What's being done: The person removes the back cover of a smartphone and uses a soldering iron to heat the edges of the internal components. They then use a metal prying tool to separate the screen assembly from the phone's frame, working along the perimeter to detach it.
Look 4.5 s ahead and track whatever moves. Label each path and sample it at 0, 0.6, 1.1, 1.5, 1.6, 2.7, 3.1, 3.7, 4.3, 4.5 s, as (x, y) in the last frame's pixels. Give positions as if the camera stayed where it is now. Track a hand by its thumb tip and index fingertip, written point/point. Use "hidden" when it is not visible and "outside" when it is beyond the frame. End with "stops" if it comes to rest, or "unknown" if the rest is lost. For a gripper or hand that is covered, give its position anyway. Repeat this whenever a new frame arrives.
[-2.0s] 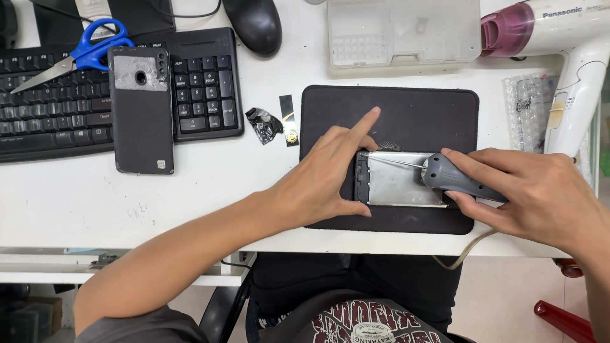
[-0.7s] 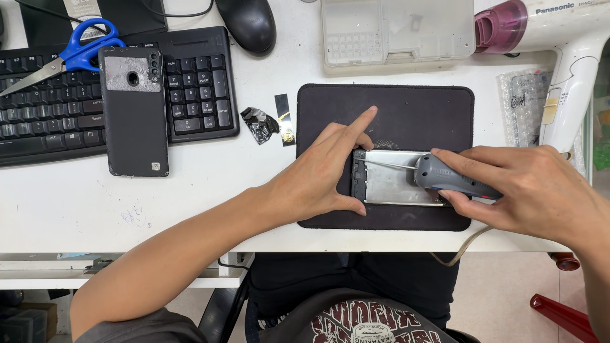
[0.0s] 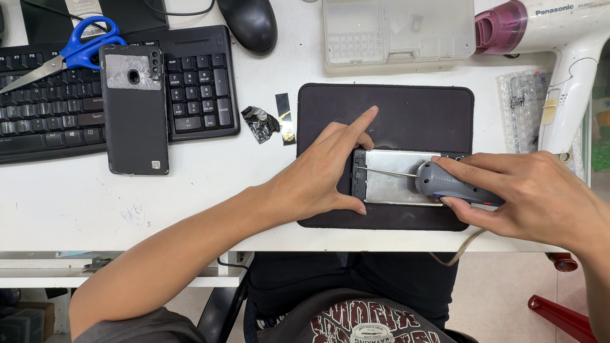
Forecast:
grey rotary tool with metal rod: (457, 184) (467, 181) (434, 243) (400, 275) (398, 274) (403, 267) (405, 276) (447, 262) (498, 204) (482, 188)
left hand: (363, 219)/(374, 110) (370, 219)/(382, 113) (385, 201)/(397, 192) (365, 215)/(376, 213) (362, 208)/(371, 206) (367, 217)/(374, 215) (306, 171)/(315, 170) (336, 145)/(339, 134) (353, 124)/(350, 115) (360, 191)/(355, 132)
right hand: (447, 203)/(437, 160) (456, 200)/(450, 153) (434, 252)/(421, 215) (411, 279)/(380, 260) (411, 280)/(380, 261) (382, 272)/(411, 239) (388, 277)/(414, 247) (430, 267)/(461, 239) (481, 217)/(499, 172) (470, 202)/(471, 158)

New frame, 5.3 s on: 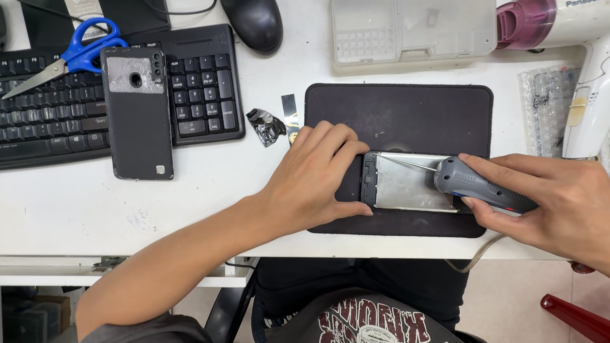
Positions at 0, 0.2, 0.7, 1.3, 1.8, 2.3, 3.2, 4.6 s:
grey rotary tool with metal rod: (479, 186) (479, 188) (481, 185) (483, 190) (477, 191) (477, 208) (471, 215) (480, 223)
left hand: (365, 217)/(365, 148) (366, 218)/(364, 150) (367, 219)/(364, 152) (367, 220)/(363, 153) (368, 220)/(365, 153) (367, 212)/(374, 145) (371, 211)/(377, 148) (362, 225)/(378, 148)
right hand: (470, 200)/(467, 158) (469, 204)/(466, 160) (469, 201)/(468, 157) (471, 205)/(471, 162) (466, 209)/(456, 161) (468, 226)/(456, 179) (464, 234)/(448, 188) (474, 241)/(458, 195)

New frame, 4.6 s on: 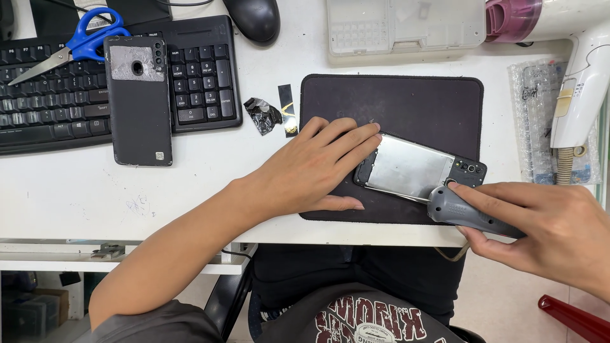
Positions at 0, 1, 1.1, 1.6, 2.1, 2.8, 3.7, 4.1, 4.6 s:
opened smartphone with silver plate: (417, 171) (419, 172) (419, 172) (419, 172) (419, 175) (392, 149) (435, 165) (428, 164) (428, 164)
grey rotary tool with metal rod: (474, 212) (481, 221) (476, 230) (475, 293) (523, 191) (497, 139) (497, 149) stops
left hand: (357, 212)/(372, 136) (386, 211)/(389, 167) (394, 218)/(391, 198) (375, 285)/(369, 287) (371, 212)/(373, 184) (413, 184)/(381, 122) (354, 220)/(341, 178) (326, 225)/(319, 203) (257, 268)/(252, 270)
right hand: (468, 230)/(452, 184) (468, 237)/(464, 190) (470, 249)/(465, 201) (480, 312)/(473, 264) (518, 205)/(548, 172) (480, 151)/(523, 117) (352, 153)/(356, 125) (332, 200)/(333, 195) outside/(392, 311)

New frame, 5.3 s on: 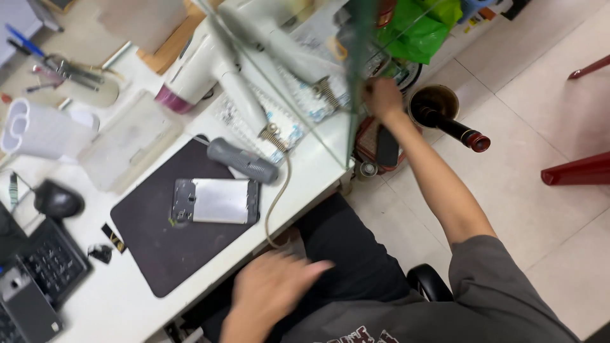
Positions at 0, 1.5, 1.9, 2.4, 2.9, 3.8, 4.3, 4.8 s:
opened smartphone with silver plate: (215, 201) (215, 201) (215, 201) (215, 201) (215, 201) (211, 220) (219, 211) (215, 215)
grey rotary tool with metal rod: (242, 160) (242, 160) (242, 160) (242, 160) (242, 160) (242, 160) (242, 160) (249, 144)
small thin metal hand tool: hidden hidden hidden hidden hidden (374, 105) (311, 117) (225, 133)
left hand: (323, 270)/(295, 283) (374, 194)/(376, 190) (372, 195)/(375, 191) (378, 197)/(380, 193) (376, 194)/(378, 191) (207, 244)/(186, 210) (196, 248)/(181, 205) (184, 258)/(173, 210)
right hand: (364, 92)/(364, 88) (353, 90)/(348, 79) (352, 92)/(350, 87) (352, 93)/(349, 85) (347, 97)/(330, 79) (391, 110)/(391, 111) (401, 152)/(397, 150) (231, 163)/(221, 127)

